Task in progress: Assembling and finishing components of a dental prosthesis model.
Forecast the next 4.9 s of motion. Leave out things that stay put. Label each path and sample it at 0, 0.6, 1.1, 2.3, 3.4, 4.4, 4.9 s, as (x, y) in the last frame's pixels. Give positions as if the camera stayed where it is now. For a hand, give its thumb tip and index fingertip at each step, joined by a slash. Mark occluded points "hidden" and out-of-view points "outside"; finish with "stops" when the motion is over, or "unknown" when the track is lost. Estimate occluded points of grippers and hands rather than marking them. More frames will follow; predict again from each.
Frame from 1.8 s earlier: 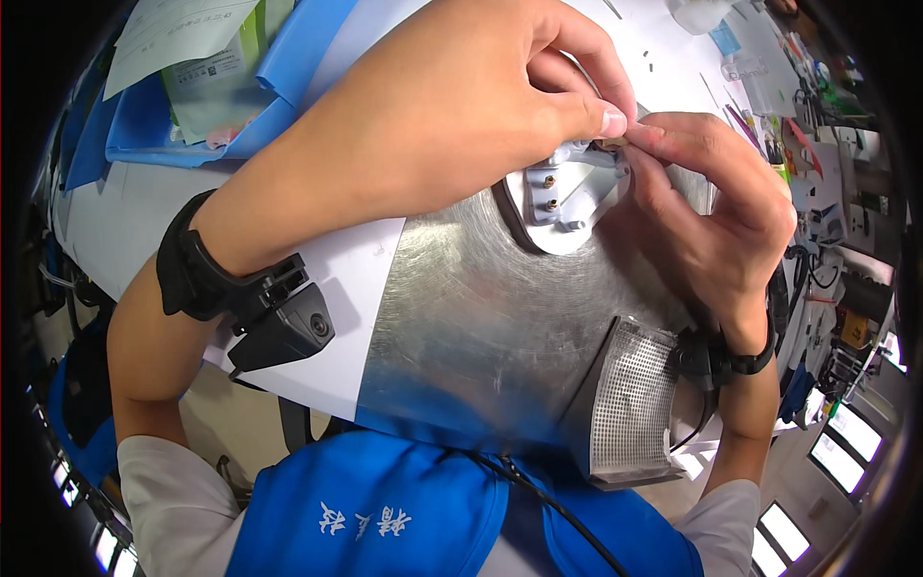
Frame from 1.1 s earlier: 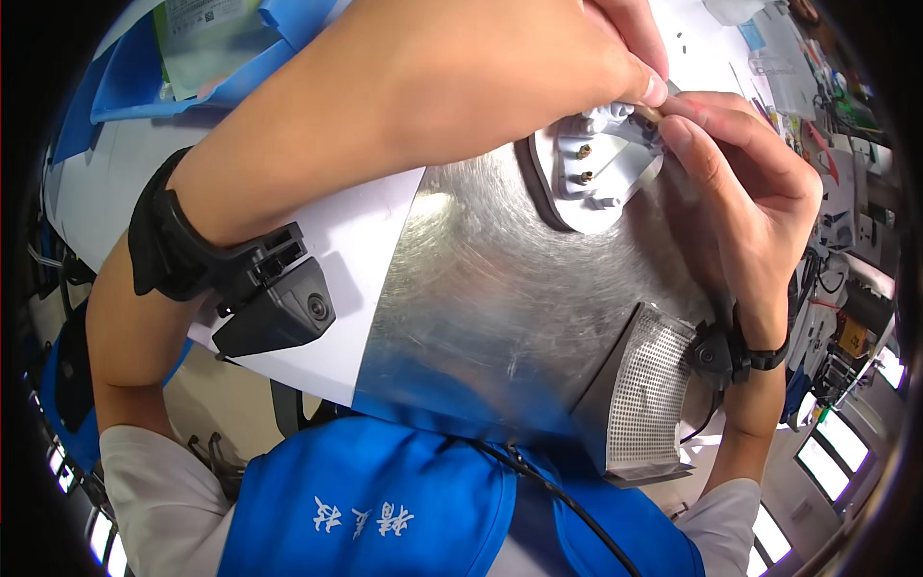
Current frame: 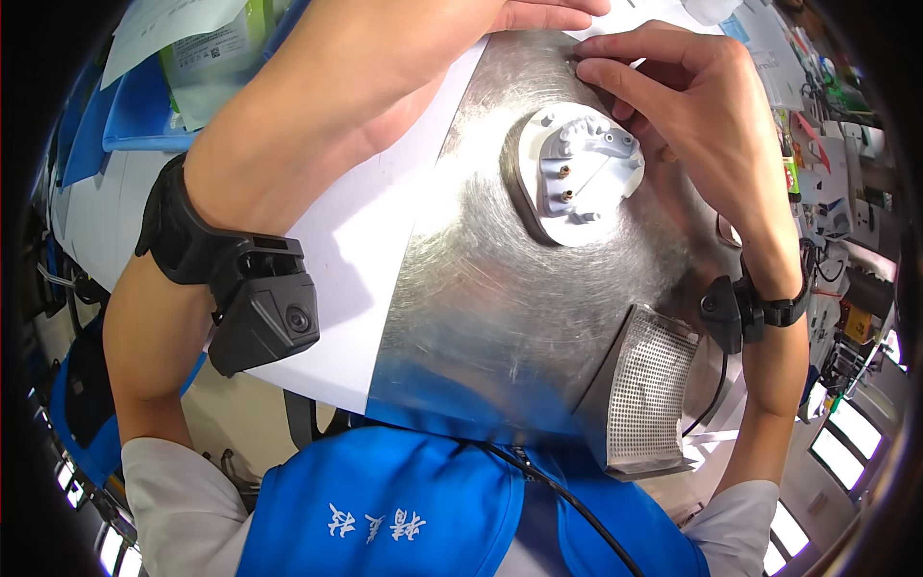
yellowish dental bridge: (625, 47) (615, 13) (639, 49) (630, 45) (648, 49) hidden hidden
tiny dental screw: (575, 58) (616, 50) (656, 45) (650, 47) hidden hidden hidden
left hand: outside (604, 3)/(620, 23) (630, 28)/(646, 50) (614, 13)/(656, 59) (636, 18)/(665, 62) (665, 125)/(651, 102) (658, 134)/(649, 113)
right hand: (601, 72)/(592, 57) (641, 49)/(630, 31) (682, 61)/(666, 33) (677, 70)/(671, 42) (688, 80)/(680, 49) (680, 153)/(676, 124) (667, 138)/(662, 114)

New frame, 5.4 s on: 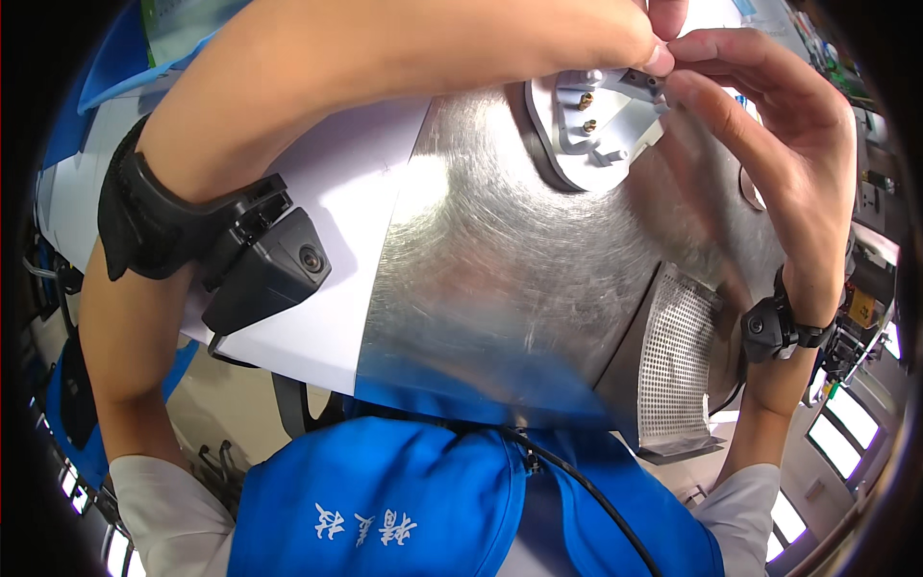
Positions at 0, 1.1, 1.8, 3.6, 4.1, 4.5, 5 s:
left hand: (643, 44)/(633, 36) (657, 51)/(644, 50) (607, 58)/(597, 60) (680, 90)/(662, 80) (622, 101)/(629, 73) (610, 98)/(622, 69) (613, 96)/(627, 70)
right hand: (687, 86)/(672, 45) (674, 107)/(670, 70) (676, 125)/(679, 83) (676, 107)/(663, 75) (771, 45)/(755, 29) (690, 15)/(689, 14) (693, 102)/(693, 90)

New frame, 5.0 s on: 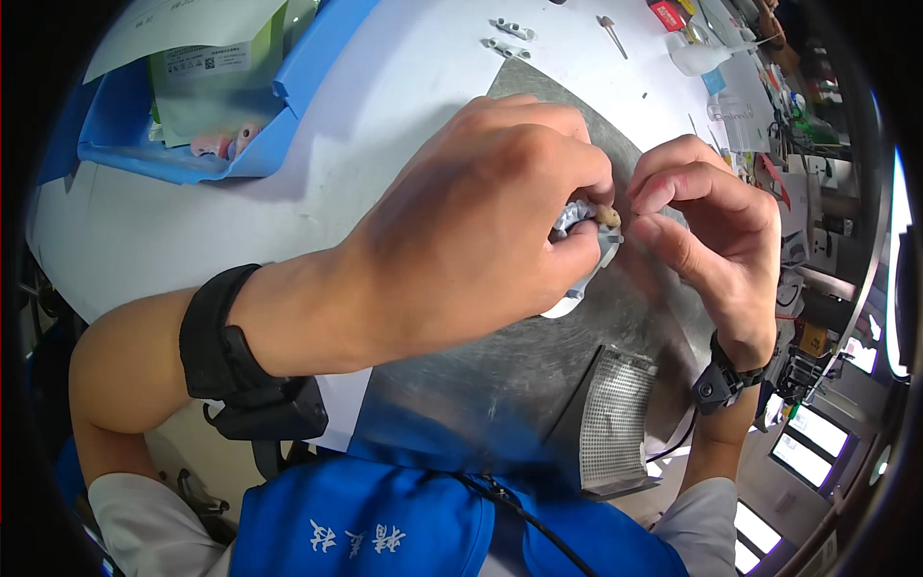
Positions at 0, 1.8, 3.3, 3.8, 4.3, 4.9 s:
small blue-handled screwdriver: (690, 205) (690, 205) hidden (702, 179) (661, 200) (647, 200)
right hand: (643, 224)/(645, 213) (654, 101)/(657, 93) (695, 209)/(688, 176) (707, 187)/(698, 166) (700, 202)/(700, 159) (643, 218)/(649, 162)

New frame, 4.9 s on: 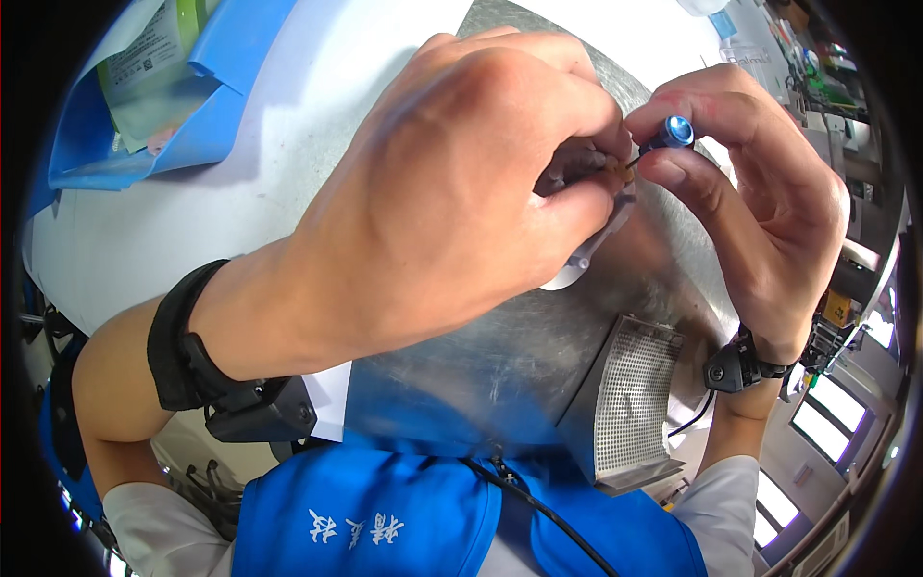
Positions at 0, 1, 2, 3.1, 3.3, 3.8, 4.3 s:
small blue-handled screwdriver: (663, 140) (663, 136) (651, 137) (684, 121) (640, 152) (634, 163) (625, 163)
left hand: (570, 178)/(597, 146) (570, 175)/(591, 150) (562, 180)/(582, 157) (569, 172)/(590, 143) (566, 172)/(586, 143) (549, 178)/(569, 149) (565, 180)/(586, 150)
right hand: (660, 164)/(661, 93) (603, 179)/(638, 129) (583, 165)/(618, 111) (681, 164)/(673, 119) (641, 188)/(637, 147) (648, 182)/(645, 147) (648, 191)/(634, 152)

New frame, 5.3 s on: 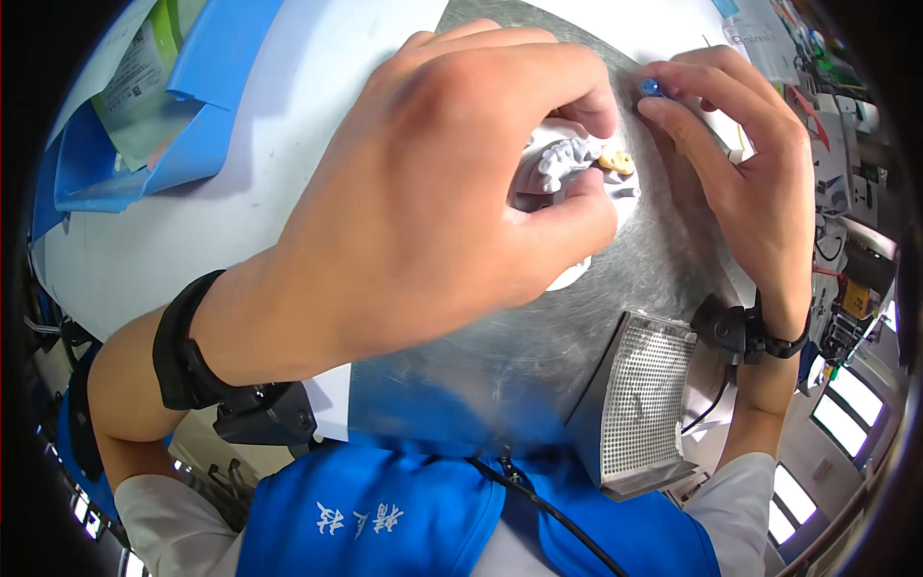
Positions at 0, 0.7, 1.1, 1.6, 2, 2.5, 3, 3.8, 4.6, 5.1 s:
yellowish dental bridge: (616, 163) (619, 161) (619, 163) (608, 158) (613, 151) (596, 66) hidden hidden hidden hidden
small blue-handled screwdriver: (653, 89) (693, 138) (681, 141) (686, 132) (725, 100) (708, 128) (672, 147) (677, 171) (651, 158) (631, 157)
left hand: (566, 168)/(593, 132) (577, 171)/(592, 144) (585, 169)/(587, 141) (583, 168)/(595, 139) (629, 178)/(620, 130) (602, 102)/(590, 74) (553, 148)/(565, 92) (550, 255)/(605, 137) (546, 256)/(593, 139) (563, 262)/(597, 143)
right hand: (669, 116)/(657, 79) (717, 152)/(707, 99) (698, 152)/(681, 116) (695, 153)/(676, 113) (761, 104)/(712, 67) (734, 140)/(707, 109) (662, 180)/(658, 122) (635, 219)/(649, 122) (632, 221)/(635, 152) (639, 200)/(648, 153)

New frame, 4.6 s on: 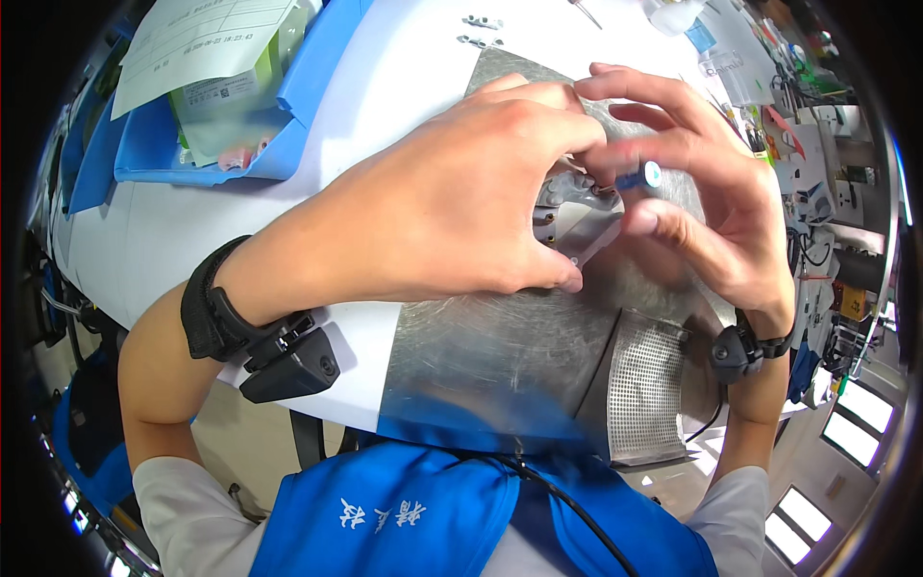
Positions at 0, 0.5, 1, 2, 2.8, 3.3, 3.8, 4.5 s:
yellowish dental bridge: hidden hidden hidden (592, 71) hidden hidden hidden (621, 77)
small blue-handled screwdriver: (635, 180) (620, 181) (668, 109) (645, 103) stops
red articulating paper: hidden hidden hidden (763, 171) (763, 171) (785, 192) (818, 228) (576, 139)
left hand: (556, 262)/(589, 168) (570, 266)/(593, 171) (602, 195)/(599, 138) (592, 80)/(589, 69) (763, 190)/(746, 161) (735, 142)/(712, 112) (809, 193)/(778, 166) (572, 113)/(564, 138)
right hand: (621, 225)/(619, 174) (626, 211)/(629, 174) (673, 147)/(658, 125) (630, 471)/(624, 457) (593, 379)/(590, 387) (559, 353)/(546, 347) (605, 361)/(596, 362) (732, 288)/(715, 252)

